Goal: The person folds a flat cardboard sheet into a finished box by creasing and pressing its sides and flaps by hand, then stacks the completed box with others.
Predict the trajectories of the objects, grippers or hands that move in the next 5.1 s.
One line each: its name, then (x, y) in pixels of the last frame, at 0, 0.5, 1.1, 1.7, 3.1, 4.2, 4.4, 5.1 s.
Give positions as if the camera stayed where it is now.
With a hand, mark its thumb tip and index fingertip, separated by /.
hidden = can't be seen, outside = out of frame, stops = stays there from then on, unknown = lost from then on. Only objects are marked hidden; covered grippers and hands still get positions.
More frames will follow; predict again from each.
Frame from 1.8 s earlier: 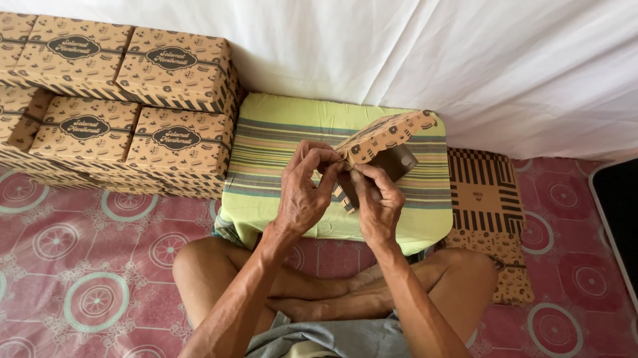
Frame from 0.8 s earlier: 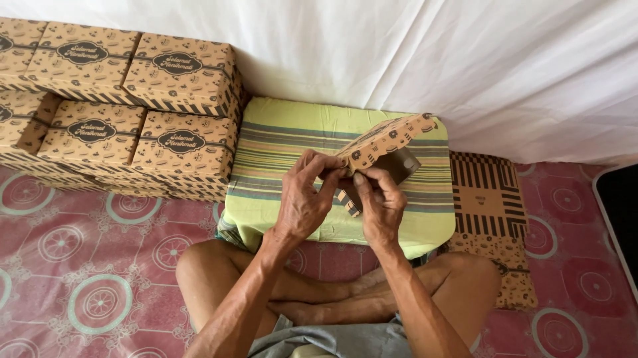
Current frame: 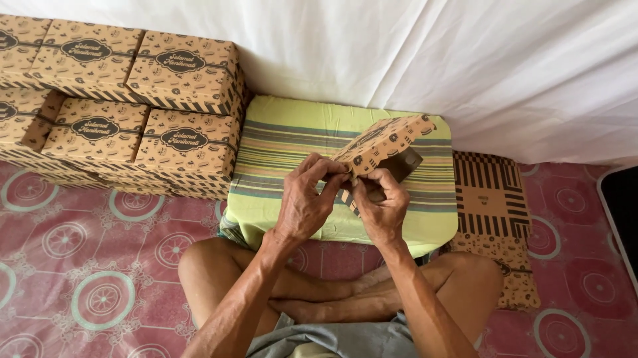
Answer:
printed brown cardboard box: (382, 158) (382, 160) (353, 133) (394, 164) (374, 180) stops
left hand: (347, 174)/(349, 171) (334, 179)/(335, 176) (337, 180)/(337, 181) (333, 159)/(339, 158) (318, 167)/(320, 169) (318, 165)/(322, 161) (314, 163)/(319, 161) (311, 165)/(316, 161)
right hand: (355, 182)/(356, 182) (346, 184)/(352, 185) (348, 179)/(350, 175) (347, 171)/(350, 172) (324, 165)/(328, 168) (327, 174)/(332, 170) (324, 172)/(331, 171) (318, 176)/(325, 175)

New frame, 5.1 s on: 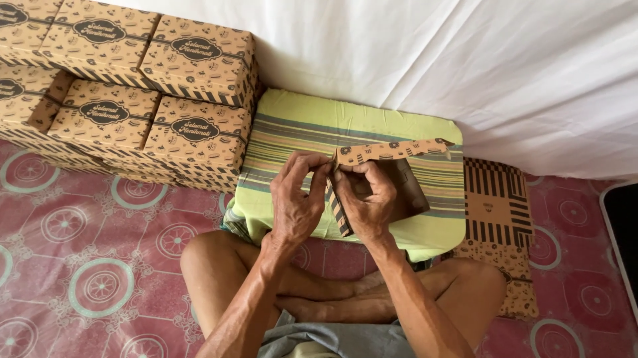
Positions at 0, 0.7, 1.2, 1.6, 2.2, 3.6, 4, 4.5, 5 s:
printed brown cardboard box: (387, 180) (385, 182) (384, 181) (383, 181) (379, 180) (377, 171) (371, 167) stops
left hand: (326, 163)/(332, 159) (328, 164)/(333, 165) (326, 163)/(331, 163) (337, 173)/(330, 172) (328, 169)/(326, 177) (324, 167)/(322, 161) (325, 167)/(322, 164) (323, 169)/(321, 161) (321, 172)/(325, 172)

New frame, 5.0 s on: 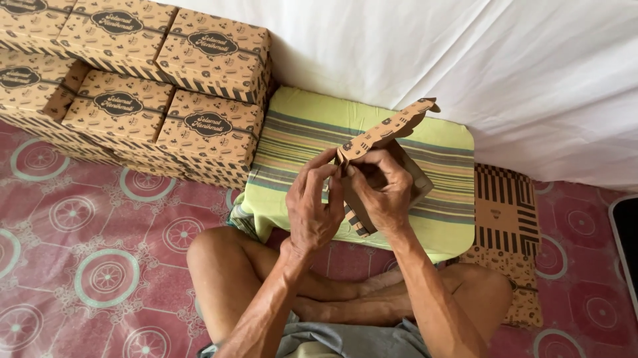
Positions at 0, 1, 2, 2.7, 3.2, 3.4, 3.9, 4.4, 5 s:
printed brown cardboard box: (382, 167) (372, 165) (374, 167) (378, 170) (376, 167) (375, 166) (374, 174) (365, 175) (347, 173)
left hand: (336, 172)/(340, 173) (344, 169)/(335, 163) (334, 169)/(336, 148) (341, 168)/(339, 153) (323, 164)/(324, 150) (344, 177)/(335, 160) (343, 165)/(332, 159) (317, 149)/(316, 149) (300, 123)/(301, 125)
right hand: (345, 166)/(348, 163) (352, 162)/(351, 169) (348, 161)/(350, 161) (348, 165)/(348, 157) (349, 164)/(346, 161) (348, 164)/(343, 164) (422, 160)/(416, 158) (412, 201)/(410, 203) (405, 207)/(427, 191)

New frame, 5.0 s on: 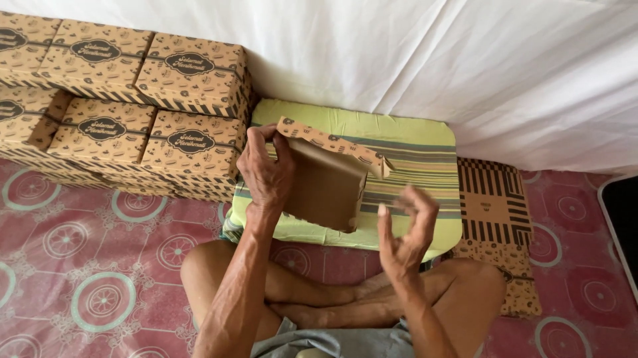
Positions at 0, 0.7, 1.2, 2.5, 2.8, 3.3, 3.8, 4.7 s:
left hand: (275, 132)/(276, 134) (269, 124)/(271, 137) (276, 131)/(275, 141) (370, 181)/(374, 184) (370, 182)/(373, 187) (371, 185)/(371, 188) (368, 180)/(374, 181) (364, 182)/(369, 184)
right hand: (385, 204)/(405, 186) (389, 172)/(386, 169) (394, 168)/(393, 158) (386, 181)/(386, 177) (386, 183)/(386, 178) stops

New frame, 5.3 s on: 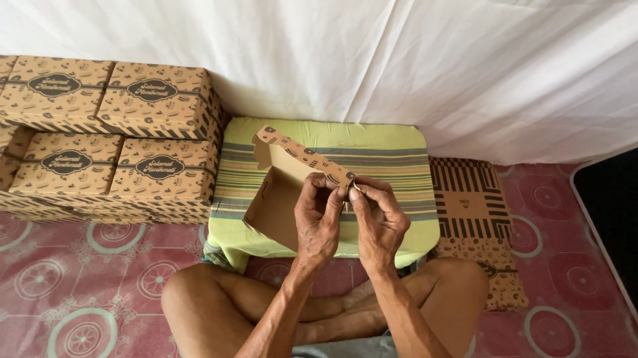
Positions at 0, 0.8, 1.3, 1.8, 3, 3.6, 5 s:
printed brown cardboard box: (296, 189) (295, 188) (300, 190) (303, 182) (312, 180) stops
left hand: (344, 187)/(341, 188) (347, 187)/(348, 191) (353, 187)/(351, 189) (350, 149)/(353, 151) (337, 167)/(334, 164) (263, 143)/(256, 159) (255, 149)/(253, 169)
right hand: (354, 192)/(355, 188) (361, 200)/(360, 193) (365, 194)/(365, 189) (368, 162)/(369, 150) (368, 142)/(368, 145) (363, 138)/(367, 147) (363, 139)/(366, 138)

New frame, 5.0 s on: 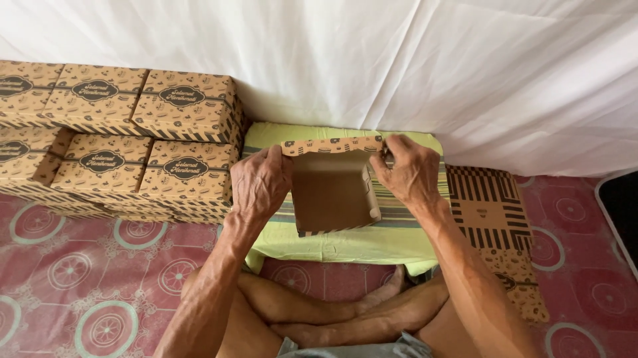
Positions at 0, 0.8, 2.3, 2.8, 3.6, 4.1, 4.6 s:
left hand: (278, 152)/(276, 172) (279, 153)/(274, 172) (301, 156)/(288, 139) (293, 139)/(282, 166) (298, 156)/(279, 140) (294, 177)/(290, 156) (308, 210)/(299, 180)
right hand: (381, 147)/(383, 146) (380, 149)/(363, 131) (365, 158)/(364, 144) (381, 150)/(371, 139) (377, 163)/(378, 138) (391, 174)/(380, 157) (359, 222)/(363, 183)

